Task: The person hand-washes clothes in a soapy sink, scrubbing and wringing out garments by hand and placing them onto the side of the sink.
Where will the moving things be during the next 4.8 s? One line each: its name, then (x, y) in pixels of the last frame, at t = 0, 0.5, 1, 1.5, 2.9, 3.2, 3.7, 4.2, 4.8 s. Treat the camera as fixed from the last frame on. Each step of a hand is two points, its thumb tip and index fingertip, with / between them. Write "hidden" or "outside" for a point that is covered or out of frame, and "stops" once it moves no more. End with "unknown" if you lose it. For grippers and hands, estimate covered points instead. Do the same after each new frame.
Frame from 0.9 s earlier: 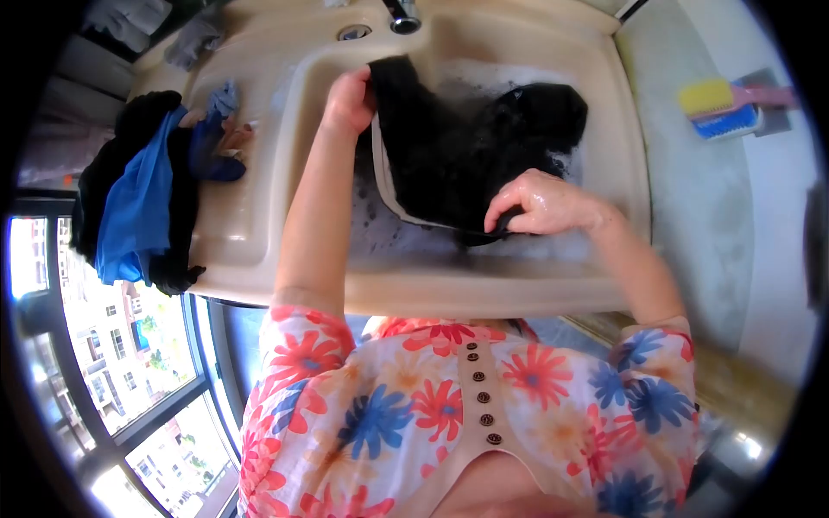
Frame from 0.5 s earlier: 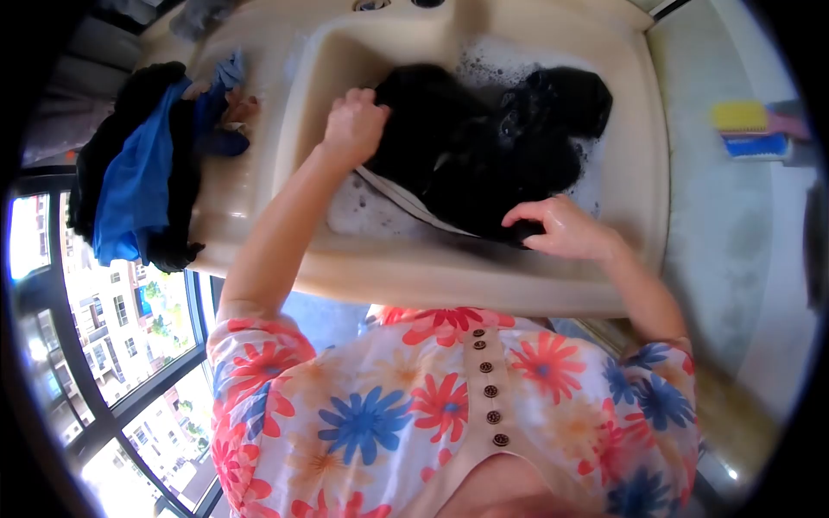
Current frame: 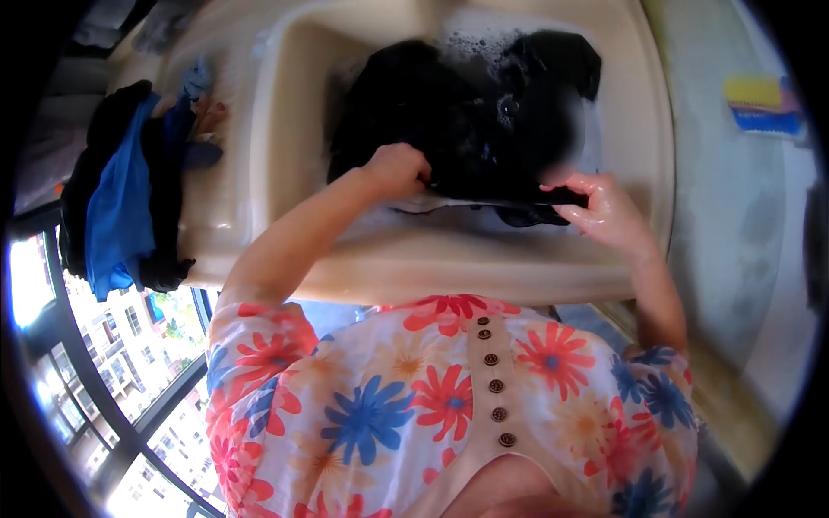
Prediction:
black garment with pale waistband lining: (464, 135) (481, 141) (485, 135) (483, 136) (498, 133) (513, 133) (504, 130) (533, 178) (529, 168)
left hand: (416, 192)/(419, 182) (447, 228)/(441, 213) (443, 192)/(447, 172) (434, 135)/(428, 136) (365, 154)/(368, 139) (377, 159)/(373, 145) (324, 75)/(317, 68) (472, 101)/(475, 84) (492, 149)/(494, 111)
right hand: (562, 208)/(550, 188) (598, 204)/(585, 189) (604, 196)/(595, 177) (594, 129)/(590, 128) (572, 116)/(567, 108) (573, 126)/(569, 120) (543, 254)/(525, 232) (527, 139)/(518, 116) (521, 121)/(511, 99)

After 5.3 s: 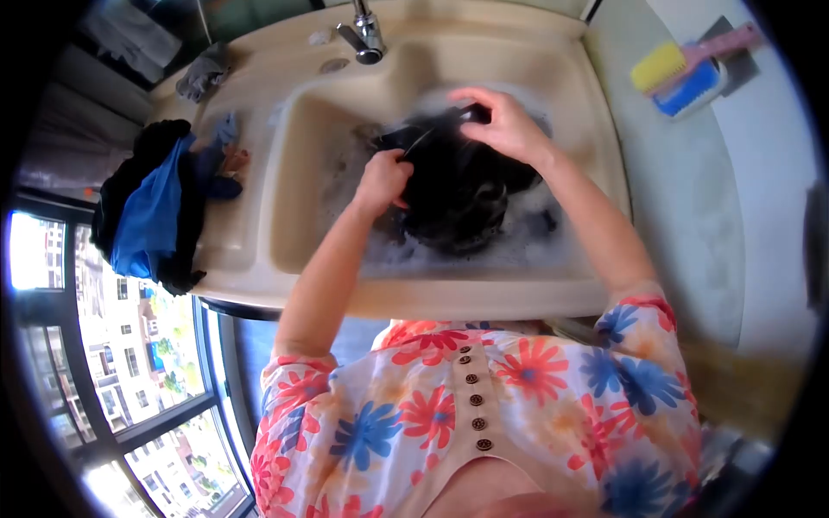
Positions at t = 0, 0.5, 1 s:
left hand: (409, 169)/(412, 157) (467, 207)/(445, 164) (466, 199)/(449, 182)
right hand: (467, 128)/(454, 98) (475, 183)/(465, 145) (487, 209)/(490, 206)

